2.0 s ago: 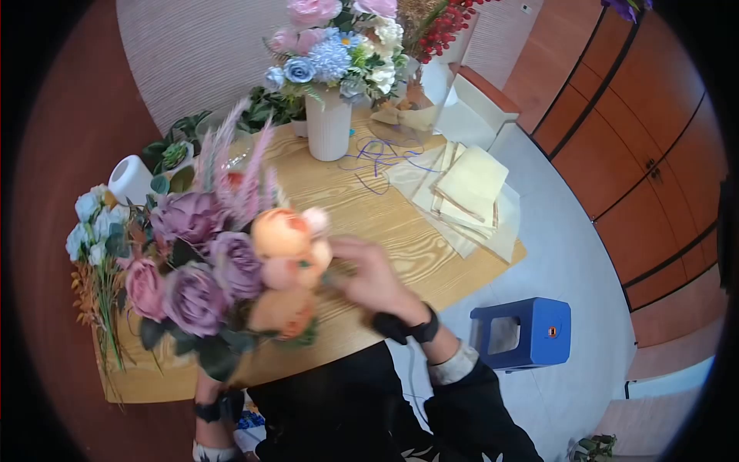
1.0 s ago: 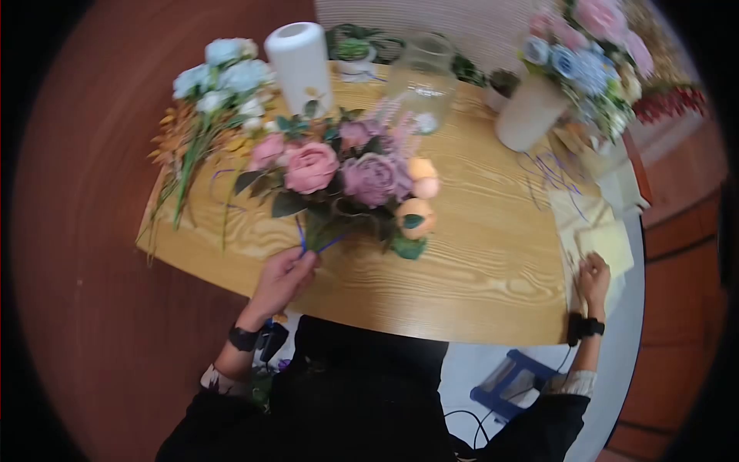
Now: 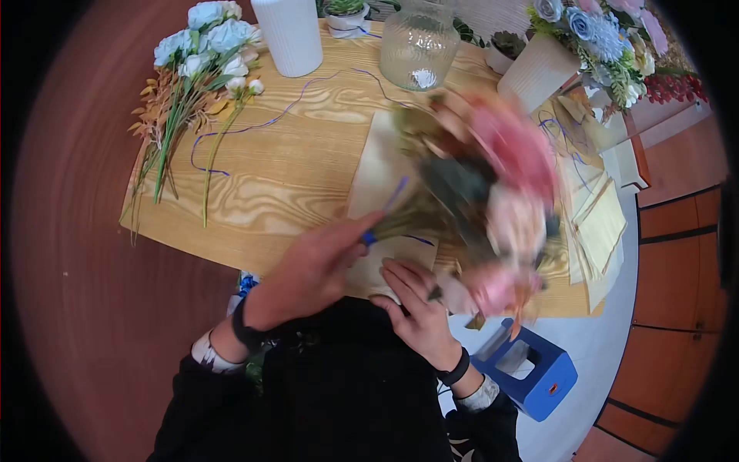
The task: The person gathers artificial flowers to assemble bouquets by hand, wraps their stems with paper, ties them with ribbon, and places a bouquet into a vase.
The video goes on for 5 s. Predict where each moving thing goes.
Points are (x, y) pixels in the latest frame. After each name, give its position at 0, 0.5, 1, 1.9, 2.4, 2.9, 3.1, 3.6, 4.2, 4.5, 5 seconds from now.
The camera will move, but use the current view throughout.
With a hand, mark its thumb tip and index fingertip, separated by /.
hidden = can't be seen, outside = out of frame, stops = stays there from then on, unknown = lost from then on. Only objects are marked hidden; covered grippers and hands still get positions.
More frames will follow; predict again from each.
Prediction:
pink, purple and peach flower bouquet: (479, 202) (512, 260) (513, 259) (518, 249) (515, 245) (516, 245) (518, 245) (526, 237) (533, 224) (537, 213) (538, 195)
cream wrapping paper sheet: (383, 191) (410, 200) (407, 200) (397, 196) (405, 206) (407, 207) (409, 209) (411, 206) (397, 211) (383, 210) (381, 190)
left hand: (361, 250)/(378, 213) (392, 273)/(415, 253) (390, 306)/(417, 253) (372, 273)/(404, 250) (372, 263)/(386, 252) (392, 271)/(397, 258) (393, 268)/(402, 252) (402, 269)/(402, 258) (411, 266)/(397, 258) (411, 267)/(401, 246) (381, 231)/(381, 222)
right hand: (385, 301)/(387, 279) (403, 309)/(406, 291) (415, 307)/(407, 297) (429, 287)/(430, 258) (437, 265)/(431, 251) (424, 285)/(413, 261) (428, 284)/(417, 252) (428, 265)/(423, 244) (443, 264)/(439, 256) (443, 257)/(437, 245) (431, 223)/(429, 215)

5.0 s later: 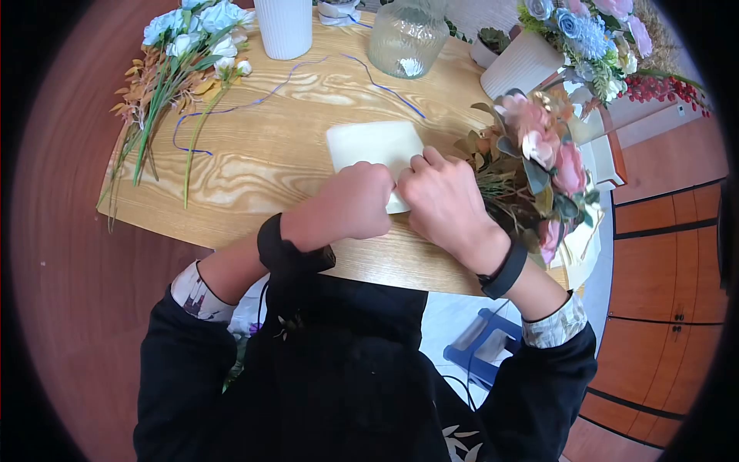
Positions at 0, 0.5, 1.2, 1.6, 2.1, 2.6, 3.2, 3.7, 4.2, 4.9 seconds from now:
pink, purple and peach flower bouquet: (523, 176) (520, 157) (536, 164) (525, 160) (536, 168) (539, 176) (545, 180) (552, 168) (546, 154) (556, 166)
cream wrapping paper sheet: (380, 158) (393, 154) (412, 156) (400, 167) (400, 173) (418, 162) (422, 167) (419, 200) stops
left hand: (368, 209)/(369, 200) (374, 198)/(376, 190) (383, 206)/(385, 197) (375, 232)/(374, 226) (373, 238)/(373, 226) (392, 209)/(397, 194) (397, 200)/(405, 182) (392, 210)/(393, 194) (397, 213)/(395, 200) (405, 197)/(410, 184)
right hand: (419, 201)/(417, 194) (426, 197)/(424, 190) (434, 197)/(430, 187) (426, 194)/(426, 192) (425, 205)/(426, 200) (437, 200)/(436, 194) (446, 206)/(439, 193) (443, 196)/(441, 196) (441, 186)/(439, 187) (443, 193)/(444, 192)

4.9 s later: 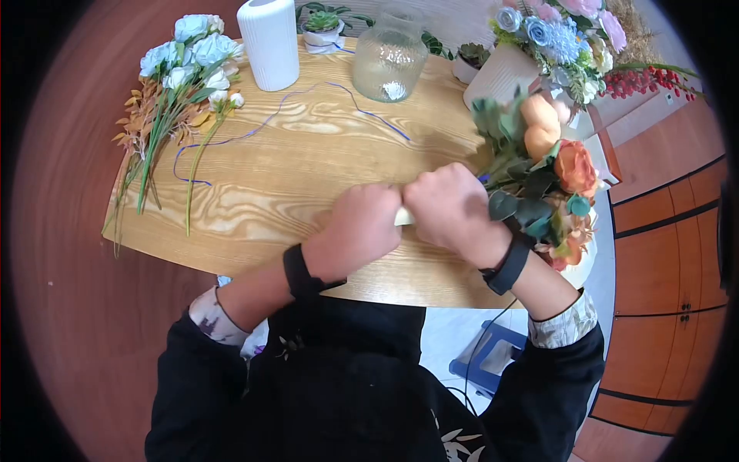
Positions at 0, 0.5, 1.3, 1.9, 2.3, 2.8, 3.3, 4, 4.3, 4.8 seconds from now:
pink, purple and peach flower bouquet: (533, 176) (527, 164) (506, 78) (576, 122) (588, 147) (568, 171) (551, 162) (465, 91) (480, 67) (554, 184)
cream wrapping paper sheet: (404, 216) (404, 220) (402, 188) (468, 212) (436, 213) (412, 229) (421, 217) (432, 202) (436, 232) (520, 275)
long thin blue ribbon: (278, 109) (278, 109) (278, 109) (278, 109) (278, 109) (278, 109) (278, 109) (278, 109) (278, 109) (307, 94)
left hand: (390, 219)/(394, 206) (394, 247)/(394, 236) (396, 266)/(376, 228) (449, 298)/(430, 275) (397, 176)/(438, 186) (417, 198)/(415, 183) (401, 189)/(429, 184) (444, 192)/(446, 186) (496, 185)/(477, 215) (457, 223)/(468, 205)
right hand: (425, 213)/(426, 212) (427, 210)/(427, 208) (473, 259)/(479, 217) (439, 201)/(477, 215) (453, 164)/(480, 185) (413, 186)/(433, 202) (411, 215)/(423, 217) (388, 223)/(408, 217) (481, 210)/(433, 179) (494, 275)/(502, 246)

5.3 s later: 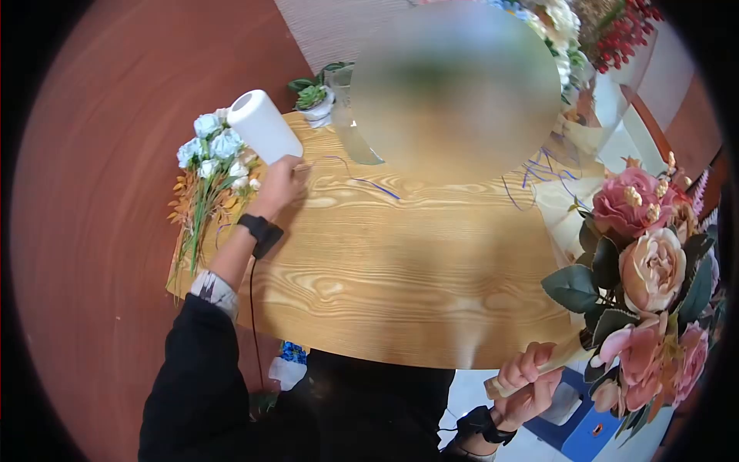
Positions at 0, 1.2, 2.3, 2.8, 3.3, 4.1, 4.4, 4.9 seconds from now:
pink, purple and peach flower bouquet: (629, 295) (423, 222) (357, 234) (353, 263) (391, 205) (381, 158) (354, 191) (341, 212)
cream wrapping paper sheet: (548, 362) hidden hidden hidden (406, 330) (391, 278) hidden hidden
long thin blue ribbon: (304, 167) hidden hidden hidden (340, 283) (371, 332) (288, 311) (367, 275)
left hand: (297, 170)/(300, 165) (352, 284)/(376, 260) (306, 295)/(338, 263) (184, 263)/(166, 250) (254, 282)/(286, 263) (331, 361)/(341, 360) (434, 319)/(450, 307) (301, 308)/(305, 305)
right hand: (543, 369)/(541, 361) (387, 340)/(381, 321) (352, 341)/(366, 289) (362, 337)/(375, 318) (384, 322)/(388, 297) (381, 283)/(392, 257) (368, 290)/(358, 286) (369, 313)/(360, 331)

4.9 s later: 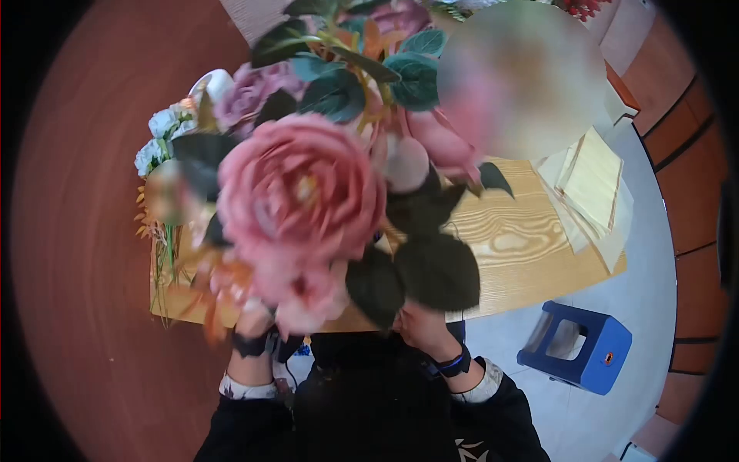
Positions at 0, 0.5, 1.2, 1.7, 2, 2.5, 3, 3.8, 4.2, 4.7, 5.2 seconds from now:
pink, purple and peach flower bouquet: (341, 173) (331, 204) (429, 150) (382, 150) (357, 153) (373, 161) (353, 206) (418, 176) (392, 154) (360, 173) (350, 179)
cream wrapping paper sheet: hidden hidden hidden (398, 247) (381, 271) (393, 286) hidden hidden hidden (381, 259) (392, 313)
long thin blue ribbon: (378, 237) (395, 261) (426, 303) (419, 284) (409, 279) (437, 286) (452, 315) (444, 304) (385, 247) (400, 304) (449, 298)
left hand: (312, 290)/(315, 286) (327, 290)/(330, 277) (348, 298)/(359, 309) (481, 327)/(491, 308) (497, 410)/(522, 380) (340, 333)/(354, 314) (349, 304)/(363, 283) (323, 259)/(335, 242) (419, 262)/(430, 265) (449, 312)/(462, 306) (361, 291)/(363, 261)
right hand: (393, 276)/(385, 298) (386, 297)/(369, 288) (416, 255)/(403, 264) (395, 261)/(388, 263) (391, 255)/(366, 267) (402, 268)/(377, 283) (394, 302)/(377, 308) (412, 276)/(403, 283) (395, 272)/(388, 260) (414, 262)/(393, 267) (396, 275)/(363, 292)

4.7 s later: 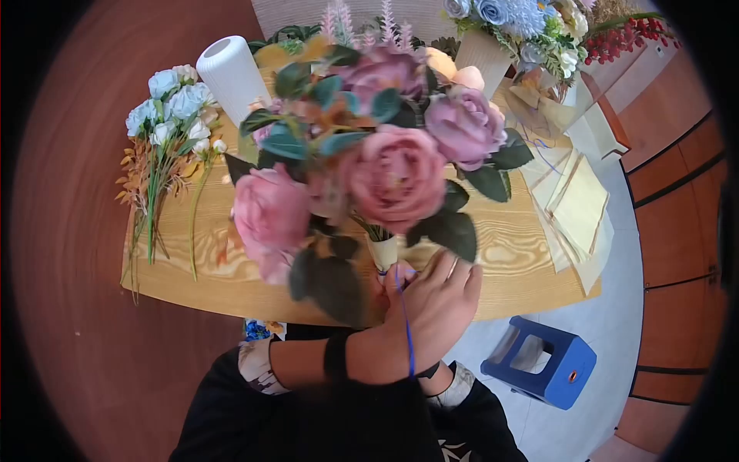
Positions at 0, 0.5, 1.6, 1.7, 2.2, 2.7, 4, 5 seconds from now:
pink, purple and peach flower bouquet: (375, 167) (369, 172) (402, 163) (412, 169) (407, 172) (410, 179) (409, 174) (392, 175)
cream wrapping paper sheet: (385, 256) (395, 311) hidden hidden (402, 306) (403, 321) (403, 313) hidden
long thin blue ribbon: (403, 303) (447, 301) (415, 223) (418, 236) (432, 304) hidden (427, 296) (406, 282)
left hand: (454, 314)/(467, 309) (356, 287)/(360, 256) (435, 282)/(437, 292) (470, 287)/(469, 295) (364, 298)/(365, 268) (378, 296)/(381, 266) (351, 270)/(365, 255) (419, 295)/(415, 292)
right hand: (418, 263)/(395, 265) (403, 274)/(367, 288) (382, 265)/(373, 262) (375, 256)/(362, 254) (404, 283)/(385, 280) (412, 298)/(387, 293) (414, 281)/(381, 290) (393, 284)/(389, 270)

